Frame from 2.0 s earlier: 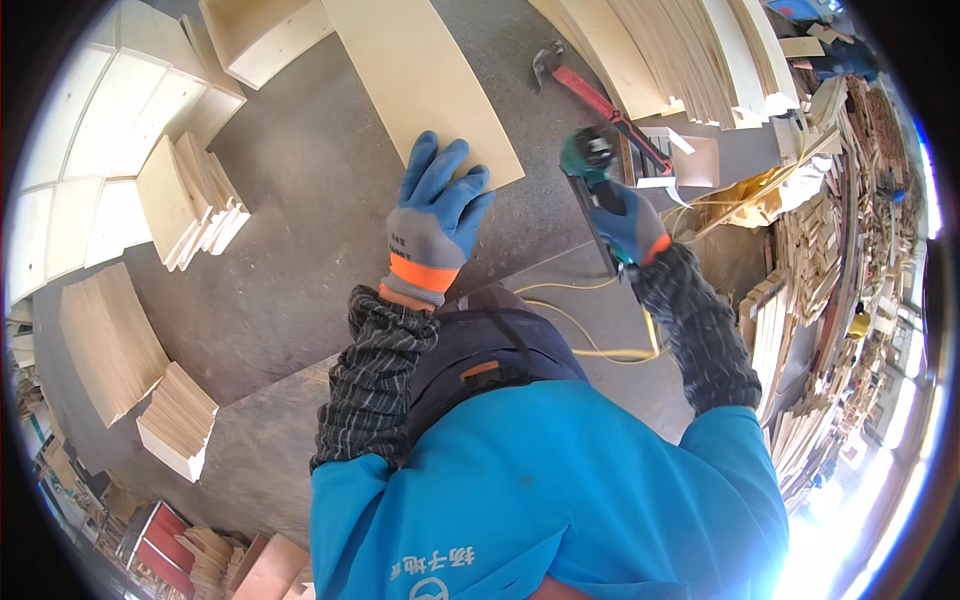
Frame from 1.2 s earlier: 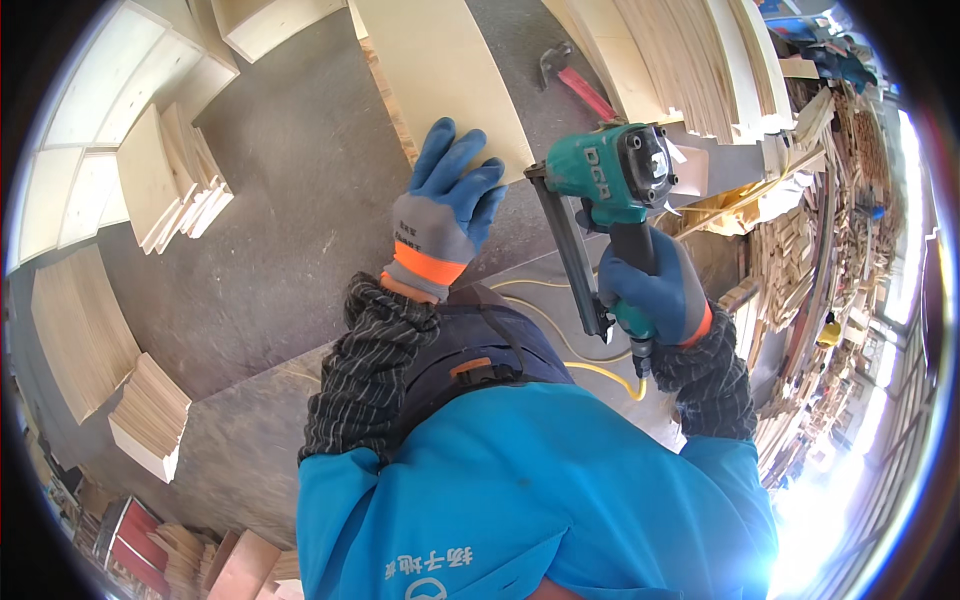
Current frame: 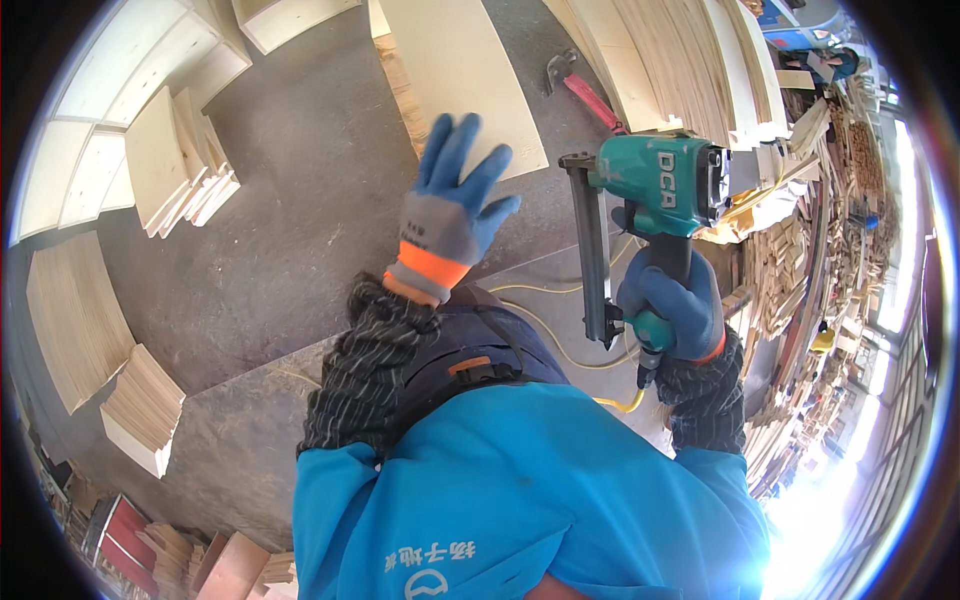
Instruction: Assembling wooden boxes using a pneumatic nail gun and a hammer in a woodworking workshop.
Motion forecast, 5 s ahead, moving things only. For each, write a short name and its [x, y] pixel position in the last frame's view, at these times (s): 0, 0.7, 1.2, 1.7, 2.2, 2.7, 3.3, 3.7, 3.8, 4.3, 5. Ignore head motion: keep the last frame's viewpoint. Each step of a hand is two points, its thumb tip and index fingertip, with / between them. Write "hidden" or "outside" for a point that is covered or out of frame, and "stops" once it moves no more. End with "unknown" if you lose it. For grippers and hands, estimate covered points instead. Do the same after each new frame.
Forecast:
teal pneumatic nail gun: [648, 217] [563, 219] [558, 223] [559, 221] [593, 217] [607, 214] [610, 211] [658, 216] [637, 216] [597, 231] [581, 186]
four-sided wooden box frame: [456, 78] [456, 78] [456, 78] [456, 78] [456, 78] [456, 78] [456, 78] [455, 79] [449, 73] [403, 145] [412, 125]
left hand: [501, 193]/[503, 155] [471, 202]/[469, 172] [471, 203]/[470, 170] [472, 202]/[470, 170] [473, 199]/[469, 171] [470, 200]/[466, 169] [471, 202]/[468, 171] [456, 166]/[429, 131] [460, 136]/[424, 103] [321, 131]/[310, 87] [419, 148]/[422, 129]
right hand: [647, 281]/[640, 278] [566, 288]/[551, 252] [561, 288]/[562, 291] [563, 292]/[543, 247] [594, 280]/[583, 262] [613, 274]/[591, 261] [617, 273]/[599, 273] [646, 257]/[637, 242] [630, 250]/[628, 233] [591, 265]/[599, 247] [506, 211]/[551, 142]

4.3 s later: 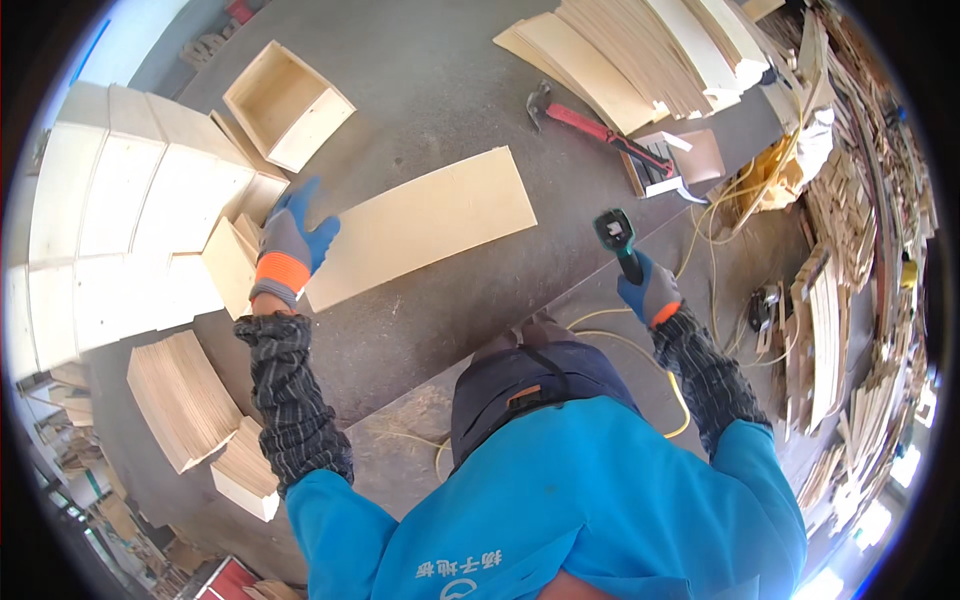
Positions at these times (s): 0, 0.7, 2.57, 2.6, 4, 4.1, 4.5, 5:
teal pneumatic nail gun: [619, 243] [594, 205] [594, 205] [594, 205] [615, 209] [618, 223] [583, 260] [579, 261]
four-sided wooden box frame: [420, 225] [418, 209] [436, 187] [438, 188] [441, 204] stops
left hand: [349, 235]/[331, 202] [425, 226]/[426, 209] [444, 278]/[436, 245] [444, 279]/[437, 245] [449, 274]/[440, 247] [451, 274]/[442, 248] [453, 274]/[446, 247] [458, 275]/[447, 244]
right hand: [623, 276]/[628, 257] [523, 253]/[540, 179] [524, 252]/[520, 233] [525, 251]/[520, 232] [604, 226]/[610, 217] [614, 252]/[613, 248] [575, 302]/[582, 295] [568, 302]/[577, 299]

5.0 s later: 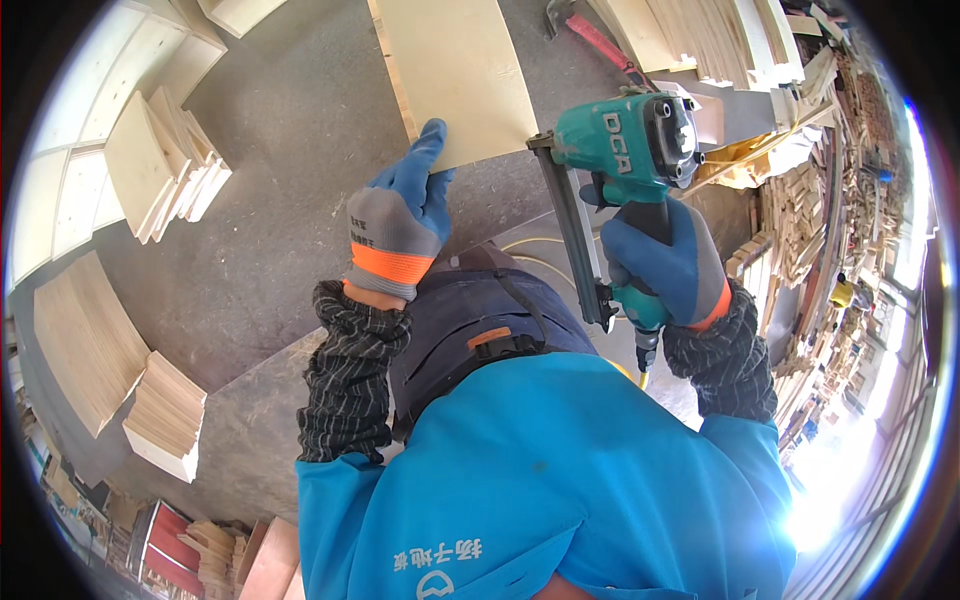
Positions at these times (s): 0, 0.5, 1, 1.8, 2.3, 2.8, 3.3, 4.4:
teal pneumatic nail gun: [618, 186] [657, 190] [663, 198] [600, 195] [597, 196] [619, 194] [624, 185] [647, 175]
four-sided wooden box frame: [453, 72] [454, 68] [468, 60] [462, 66] stops
left hand: [443, 170]/[442, 126] [450, 167]/[447, 125] [502, 164]/[499, 134] [501, 170]/[499, 136] [498, 173]/[499, 136] [505, 166]/[500, 132] stops
right hand: [613, 232]/[606, 229] [653, 231]/[639, 230] [650, 242]/[644, 243] [597, 246]/[594, 228] [595, 247]/[595, 235] [617, 238]/[616, 232] [623, 226]/[617, 217] [642, 209]/[641, 209]

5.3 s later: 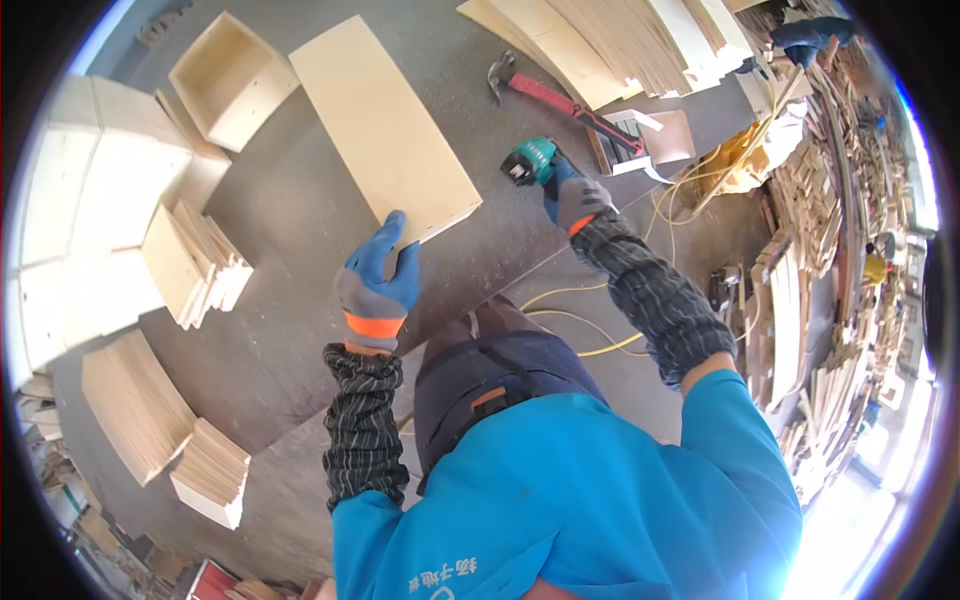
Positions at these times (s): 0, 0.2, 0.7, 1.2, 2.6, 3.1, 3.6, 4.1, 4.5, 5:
teal pneumatic nail gun: [540, 165] [544, 185] stops
red-handled claw hammer: [561, 103] [561, 103] [538, 99] [609, 257] [545, 216] [523, 238] [613, 182] [568, 126] stops
four-sided wooden box frame: [384, 129] [379, 125] [385, 135] [393, 139] [388, 125] [383, 121] [386, 165] [384, 186] [388, 195] [388, 195]
left hand: [414, 242]/[402, 219] [399, 244]/[374, 213] [389, 153]/[395, 155] [400, 150]/[410, 147] [405, 146]/[415, 140] [405, 149]/[411, 139] [408, 222]/[406, 206] [471, 208]/[450, 199] [183, 409]/[174, 418] [149, 437]/[137, 442]
right hand: [550, 186]/[560, 162] [567, 176]/[582, 169] [583, 141]/[592, 131] [604, 299]/[598, 252] [569, 289]/[578, 265] [561, 297]/[569, 278] [628, 229]/[639, 211] [599, 147]/[605, 128] [592, 147]/[596, 120] [611, 223]/[624, 197]

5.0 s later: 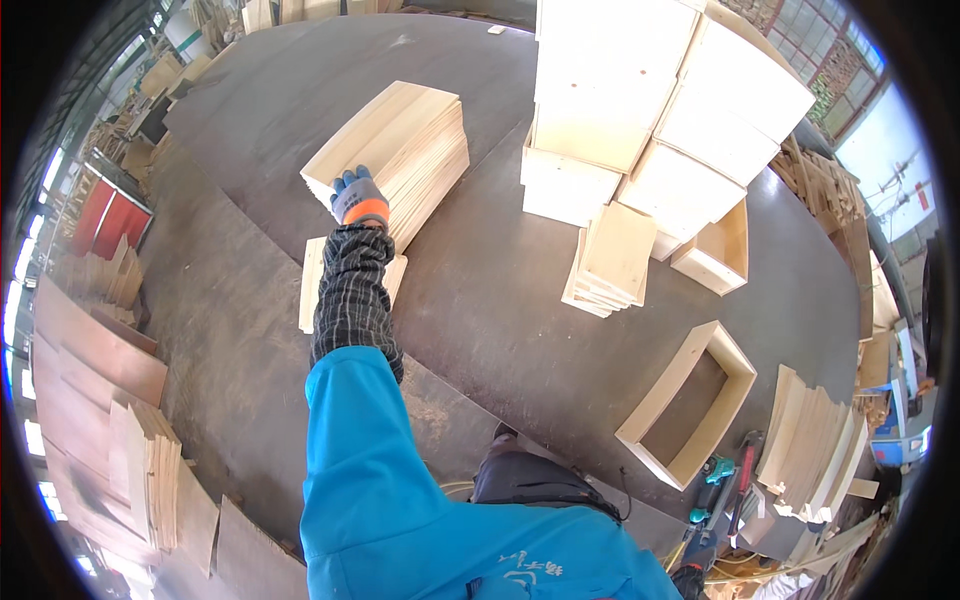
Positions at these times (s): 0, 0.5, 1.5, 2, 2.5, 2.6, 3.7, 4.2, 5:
four-sided wooden box frame: [687, 405] [687, 405] [687, 405] hidden hidden hidden [672, 413] stops
wide striped plywood panel: [375, 138] [363, 109] [740, 431] [705, 404] [687, 395] [687, 395] [700, 377] stops
left hand: [375, 190]/[359, 168] [316, 146]/[310, 137] [688, 503]/[707, 487] [645, 452]/[636, 407] [611, 438]/[597, 416] [607, 439]/[599, 428] [625, 364]/[642, 334] [626, 374]/[639, 348] [628, 378]/[638, 351]
right hand: [703, 531]/[719, 526] [721, 506]/[728, 501] [706, 472]/[698, 452] [709, 452]/[702, 430] [737, 402]/[751, 395] [741, 386]/[756, 378] [717, 453]/[733, 443] [714, 453]/[727, 436] [720, 454]/[727, 437]

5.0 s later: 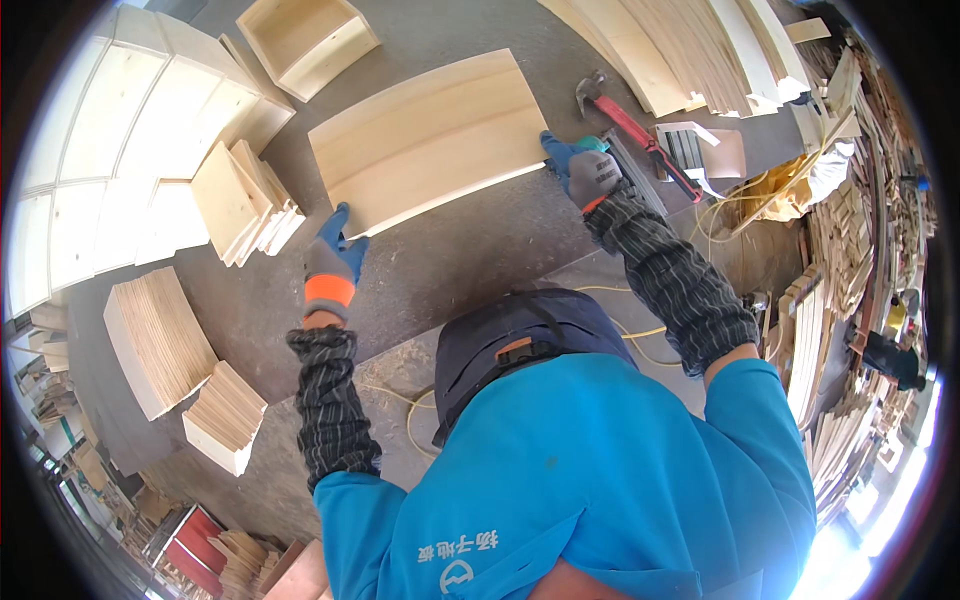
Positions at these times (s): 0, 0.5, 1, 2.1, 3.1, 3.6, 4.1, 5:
teal pneumatic nail gun: [612, 159] [612, 159] [612, 159] [613, 183] [611, 184] [647, 202] [650, 220] [477, 226]
left hand: [365, 238]/[344, 211] [489, 184]/[482, 155] [489, 184]/[479, 158] [498, 177]/[488, 154] [500, 179]/[489, 154] [483, 187]/[470, 152] [371, 236]/[357, 211] [418, 223]/[409, 198]
right hand: [562, 157]/[547, 135] [555, 165]/[546, 143] [597, 217]/[618, 172] [610, 212]/[607, 205] [607, 211]/[600, 198] [643, 238]/[635, 234] [640, 255]/[642, 252] [469, 268]/[472, 252]

